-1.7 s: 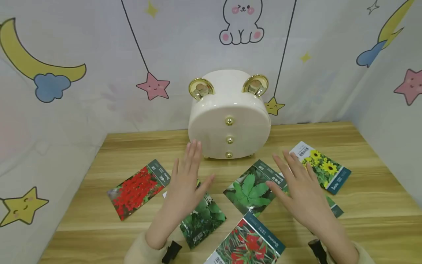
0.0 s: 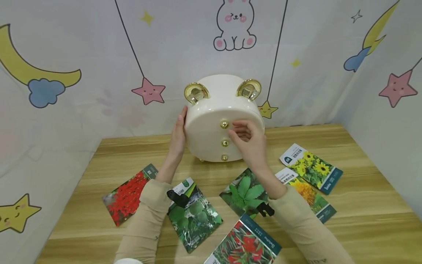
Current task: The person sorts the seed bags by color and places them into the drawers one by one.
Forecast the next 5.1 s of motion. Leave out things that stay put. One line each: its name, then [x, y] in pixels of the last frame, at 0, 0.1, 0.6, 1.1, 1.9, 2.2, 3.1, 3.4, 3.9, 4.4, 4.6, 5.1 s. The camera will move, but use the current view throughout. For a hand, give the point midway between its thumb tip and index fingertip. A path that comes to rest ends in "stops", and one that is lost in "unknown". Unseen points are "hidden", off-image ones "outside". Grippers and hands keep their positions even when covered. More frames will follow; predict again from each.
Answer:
cream arched drawer with gold knob: [224, 122] [224, 122] [224, 121] [224, 121] [223, 122] [224, 125] [225, 134] [226, 137] [226, 139] [227, 141] stops
right hand: [227, 128] [225, 127] [221, 125] [219, 124] [220, 126] [221, 130] [221, 143] [223, 147] [223, 153] [223, 159] [223, 162] [223, 163]

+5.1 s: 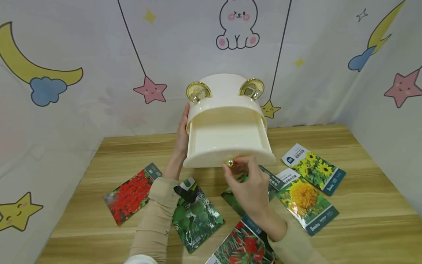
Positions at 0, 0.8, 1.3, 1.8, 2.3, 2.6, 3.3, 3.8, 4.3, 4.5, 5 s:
red flower seed bag with white header: [243, 247] [243, 247] [243, 247] [243, 247] [243, 247] [244, 249] [244, 248] [245, 249] [243, 250] [241, 248] [242, 238]
left hand: [183, 110] [171, 125] [174, 166] [209, 230] [218, 252] [221, 252] [223, 251] [218, 255] [215, 248] [211, 238] [208, 221]
right hand: [225, 163] [237, 174] [237, 194] [234, 219] [236, 230] [236, 232] [237, 231] [239, 233] [242, 223] [244, 220] [255, 208]

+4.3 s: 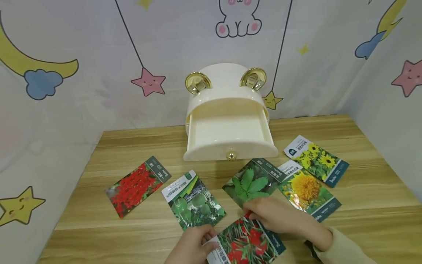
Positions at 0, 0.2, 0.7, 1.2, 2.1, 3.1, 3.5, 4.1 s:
red flower seed bag with white header: [243, 244] [241, 242] [240, 233] [244, 205] [237, 115] [230, 124] stops
left hand: [215, 241] [212, 231] [208, 215] [201, 189] [194, 117] [200, 135] [202, 139] [202, 139]
right hand: [243, 217] [245, 213] [256, 202] unknown

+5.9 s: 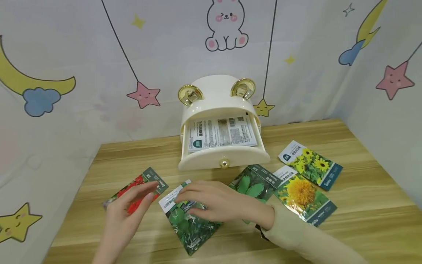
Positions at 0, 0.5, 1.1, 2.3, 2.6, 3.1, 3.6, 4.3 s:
red salvia seed bag: [134, 194] [134, 194] [134, 194] [135, 194] [134, 196] [129, 188] [121, 186] [128, 191]
left hand: [153, 187] [135, 178] [123, 185] [116, 203] [111, 203] [101, 193] [97, 186] [92, 187]
right hand: [179, 205] [163, 181] [146, 171] [142, 176] [143, 175] [140, 168] [135, 160] [147, 170]

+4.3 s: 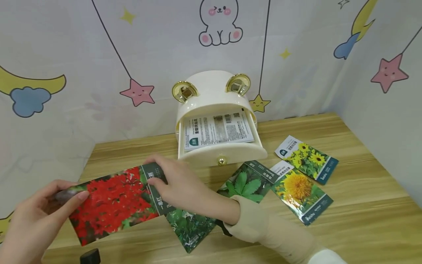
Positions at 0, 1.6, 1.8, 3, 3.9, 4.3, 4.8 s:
red salvia seed bag: [113, 202] [213, 127] [214, 123] [213, 128] [212, 128] [210, 125] [210, 125]
left hand: [86, 189] [178, 126] [180, 123] [188, 142] [189, 142] [181, 143] [177, 162]

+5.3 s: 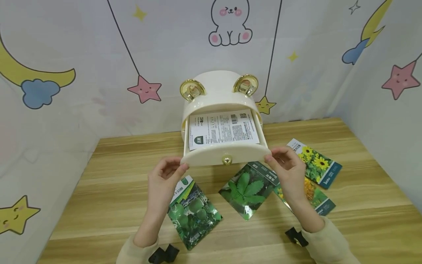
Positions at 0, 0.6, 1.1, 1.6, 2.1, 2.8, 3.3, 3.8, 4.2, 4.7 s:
cream arched drawer with gold knob: [226, 146] [223, 136] [222, 128] [222, 125] [222, 123] [221, 119] stops
left hand: [182, 162] [180, 148] [181, 137] [178, 129] [182, 125] [181, 123] [181, 123] [176, 130] [173, 119] [177, 115]

